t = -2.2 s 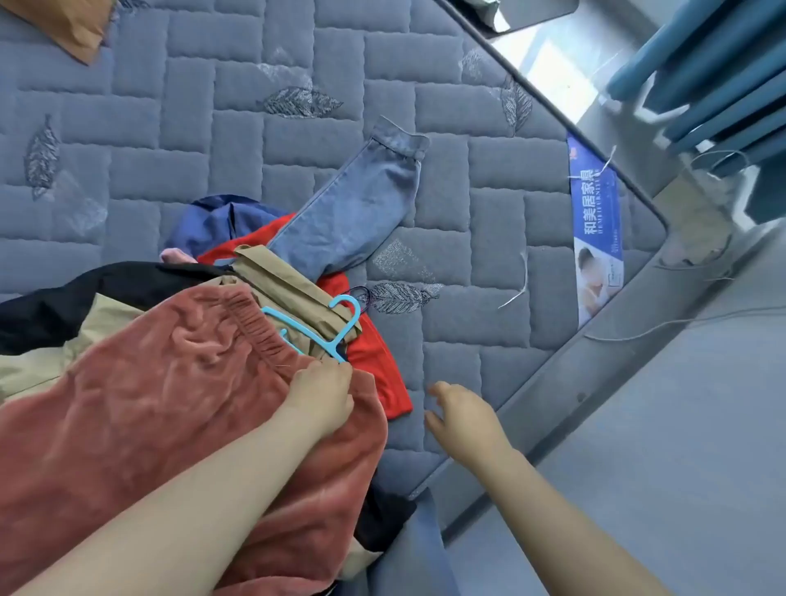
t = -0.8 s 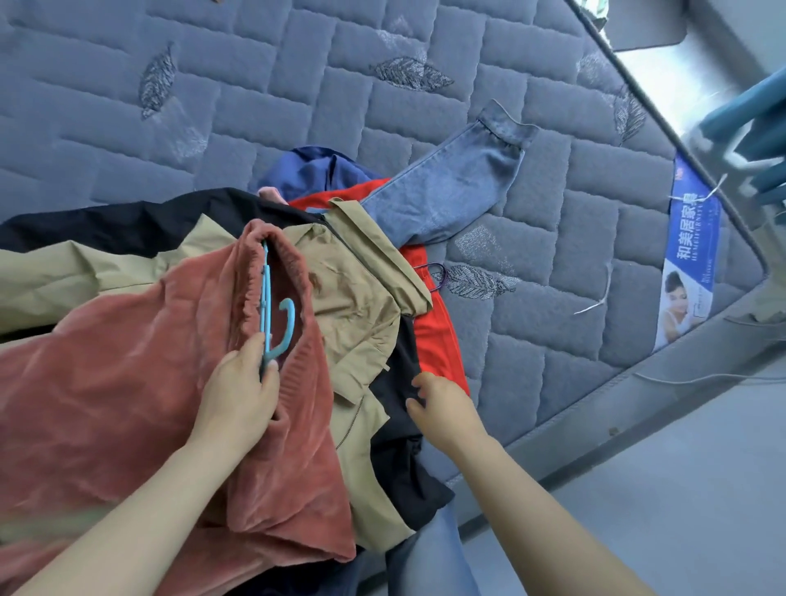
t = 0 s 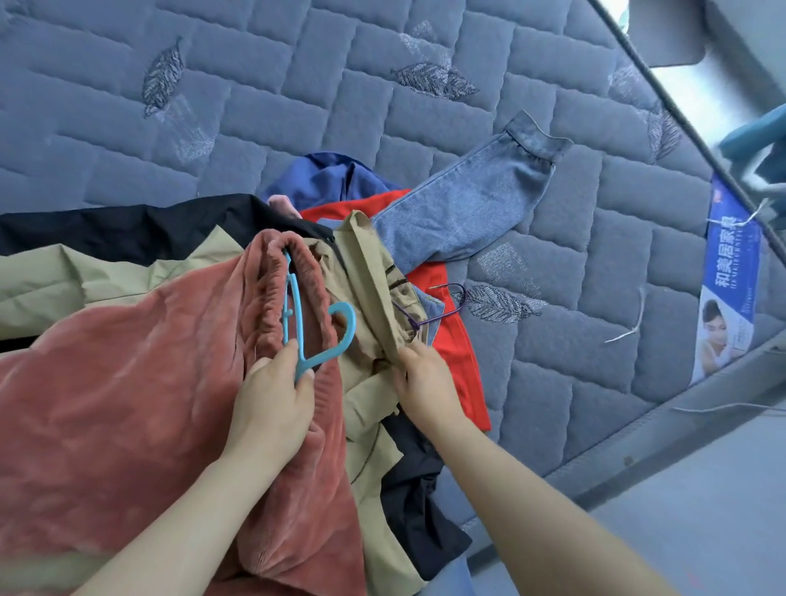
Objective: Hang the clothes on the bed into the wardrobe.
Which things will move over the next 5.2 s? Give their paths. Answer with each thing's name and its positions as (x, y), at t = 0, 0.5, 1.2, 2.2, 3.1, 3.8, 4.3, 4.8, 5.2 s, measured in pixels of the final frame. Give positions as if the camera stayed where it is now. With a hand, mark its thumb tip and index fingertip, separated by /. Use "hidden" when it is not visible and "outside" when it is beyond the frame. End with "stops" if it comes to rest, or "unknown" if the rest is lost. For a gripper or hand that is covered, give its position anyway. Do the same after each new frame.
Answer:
pink velvet pants on a light blue hanger: (166, 424) (174, 413) (19, 484) hidden hidden hidden hidden hidden hidden
khaki and black jacket on a purple hanger: (362, 387) (367, 384) (326, 424) hidden hidden hidden hidden hidden hidden
left hand: (305, 366)/(298, 345) (311, 365)/(304, 342) (197, 391)/(204, 412) unknown
right hand: (400, 371)/(402, 370) (404, 345)/(414, 352) (389, 360)/(391, 373) unknown

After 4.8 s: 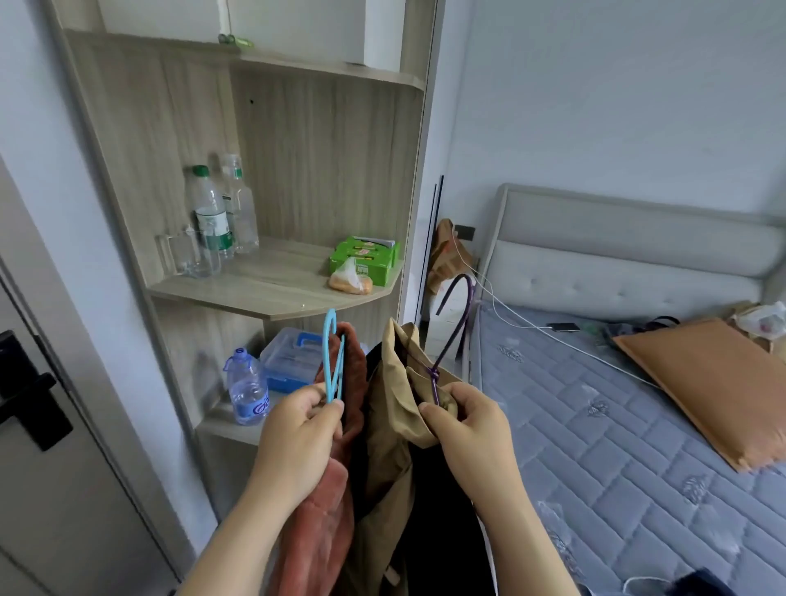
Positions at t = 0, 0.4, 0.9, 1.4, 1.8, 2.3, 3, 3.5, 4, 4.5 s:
pink velvet pants on a light blue hanger: (319, 510) (384, 403) (440, 318) (474, 290) (473, 266) (462, 247) (462, 244) (454, 253) (442, 253) (439, 260)
khaki and black jacket on a purple hanger: (411, 492) (453, 390) (483, 323) (509, 292) (500, 273) (484, 247) (481, 237) (469, 250) (457, 247) (452, 251)
left hand: (335, 398)/(341, 421) (399, 330)/(402, 343) (451, 276)/(451, 283) (482, 249)/(484, 248) (476, 235)/(479, 241) (463, 223)/(468, 228) (466, 214)/(468, 221) (456, 228)/(460, 227) (446, 236)/(452, 231) (442, 238)/(444, 238)
right hand: (426, 407)/(448, 421) (462, 339)/(479, 350) (493, 290)/(505, 293) (514, 263)/(522, 267) (503, 251)/(510, 255) (479, 232)/(488, 232) (474, 227)/(467, 219) (481, 227)/(476, 225) (465, 223)/(460, 222) (441, 215)/(436, 215)

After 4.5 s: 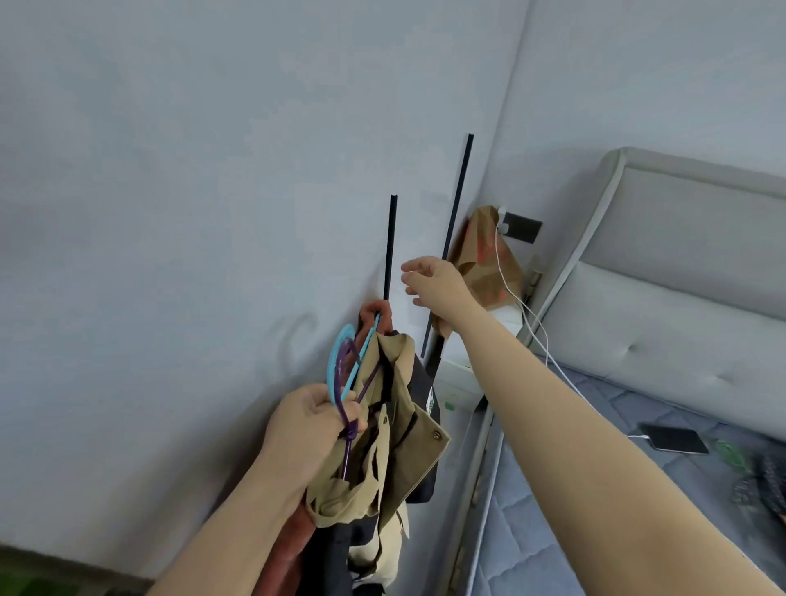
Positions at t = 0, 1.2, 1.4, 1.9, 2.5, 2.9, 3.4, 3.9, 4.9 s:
pink velvet pants on a light blue hanger: (290, 541) (319, 506) (343, 492) (378, 467) (417, 451) (407, 458) (425, 443) (435, 450) (431, 348)
khaki and black jacket on a purple hanger: (368, 473) (399, 450) (419, 441) (445, 427) (479, 417) (473, 429) (472, 436) (482, 467) (484, 327)
grey wardrobe door with a black handle: (420, 215) (495, 194) (504, 196) (528, 202) (538, 211) (521, 144) stops
left hand: (355, 403)/(362, 407) (380, 387)/(387, 386) (402, 376)/(409, 374) (432, 360)/(431, 358) (462, 354)/(460, 356) (456, 364)/(460, 363) (467, 346)/(478, 343) (471, 353)/(475, 347) (436, 267)/(444, 281)
right hand: (408, 275)/(403, 267) (481, 291)/(499, 288) (499, 293)/(515, 287) (553, 291)/(559, 281) (591, 284)/(593, 271) (557, 333)/(565, 331) (483, 389)/(483, 383) (483, 402)/(477, 406) (492, 263)/(492, 279)

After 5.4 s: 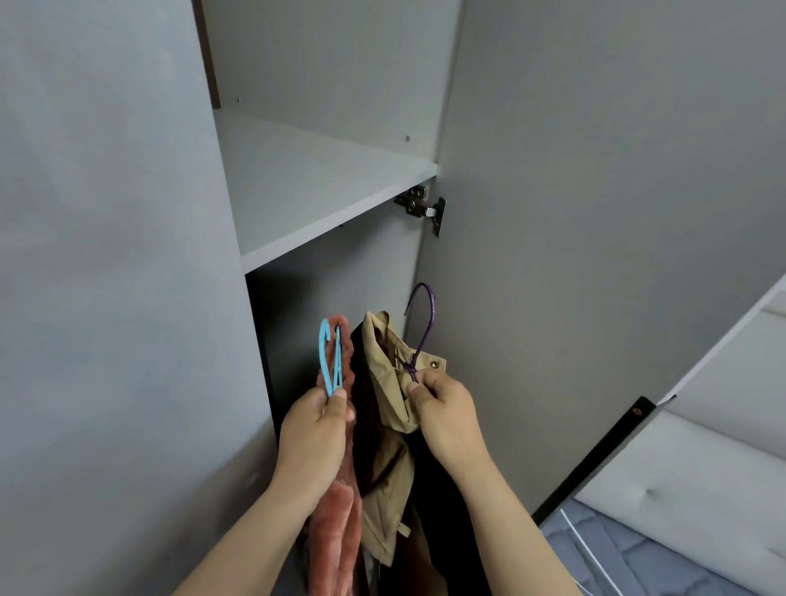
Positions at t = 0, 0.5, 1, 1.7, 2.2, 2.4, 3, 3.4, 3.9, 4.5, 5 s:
pink velvet pants on a light blue hanger: (335, 516) (345, 468) (348, 430) (340, 418) (340, 409) (345, 403) (356, 373) (338, 370) (331, 367) (297, 386) (297, 386)
khaki and black jacket on a purple hanger: (405, 473) (392, 433) (371, 394) (346, 366) (344, 372) (357, 367) stops
left hand: (338, 384)/(351, 409) (326, 356)/(340, 376) (310, 347)/(329, 368) (297, 342)/(319, 357) (294, 336)/(316, 354) (303, 330)/(322, 341) (299, 284)/(315, 290) (284, 278)/(289, 277) (268, 274)/(273, 278) (317, 303)/(286, 291) (348, 347)/(334, 318)
right hand: (413, 382)/(413, 404) (389, 345)/(392, 365) (352, 307)/(358, 319) (318, 257)/(314, 261) (326, 276)/(327, 276) (347, 298)/(351, 284) (368, 334)/(370, 316) (361, 339)/(364, 322) (358, 336)/(360, 321) (360, 338)/(362, 323) (381, 340)/(385, 321)

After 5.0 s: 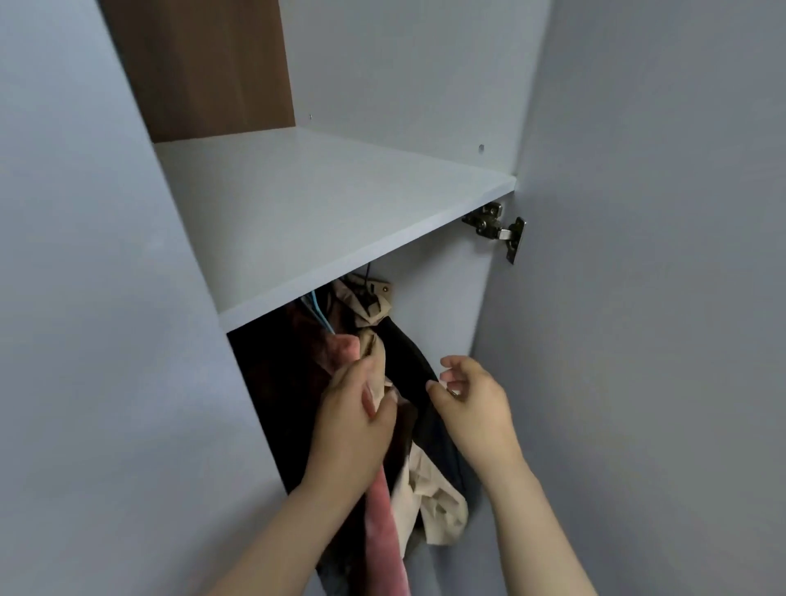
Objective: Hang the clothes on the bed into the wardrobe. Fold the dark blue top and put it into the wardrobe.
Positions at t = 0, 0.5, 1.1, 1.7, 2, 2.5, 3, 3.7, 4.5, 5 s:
left hand: (390, 391)/(377, 353) (420, 527)/(428, 468) outside/(511, 537) outside unknown
right hand: (432, 382)/(439, 359) (487, 550)/(505, 503) outside outside unknown

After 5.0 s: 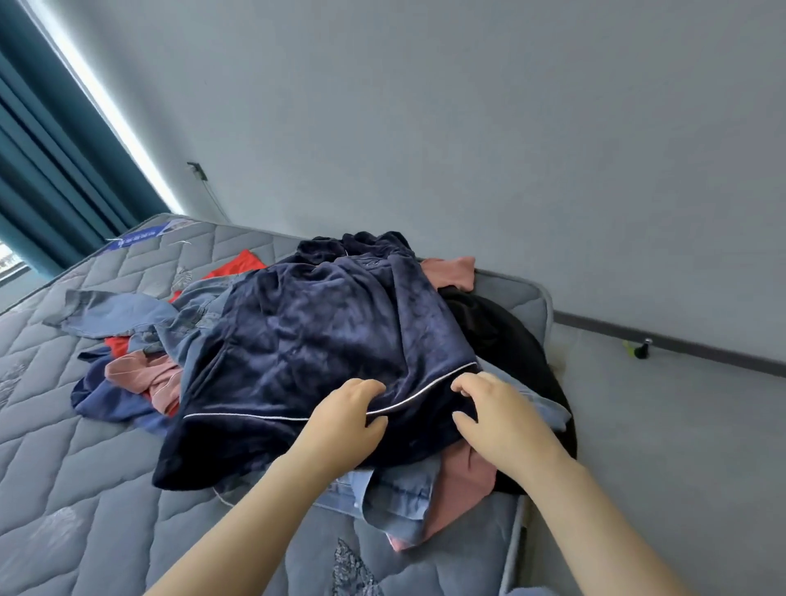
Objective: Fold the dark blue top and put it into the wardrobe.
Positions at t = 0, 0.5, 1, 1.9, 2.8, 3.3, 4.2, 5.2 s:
dark blue velvet top with white piping: (325, 344) (325, 344) (316, 349) (302, 366) (292, 382) (302, 399) (315, 410) (328, 448)
left hand: (384, 412)/(385, 380) (289, 437)/(293, 396) (288, 455)/(294, 404) (283, 479)/(279, 472) (212, 447)/(215, 448) (231, 420)/(230, 412) (271, 411)/(265, 406) (308, 445)/(308, 392)
right hand: (453, 406)/(447, 380) (353, 441)/(352, 416) (362, 427)/(358, 418) (312, 415)/(336, 387) (272, 345)/(310, 319) (304, 401)/(300, 401) (284, 420)/(305, 395) (368, 512)/(370, 498)

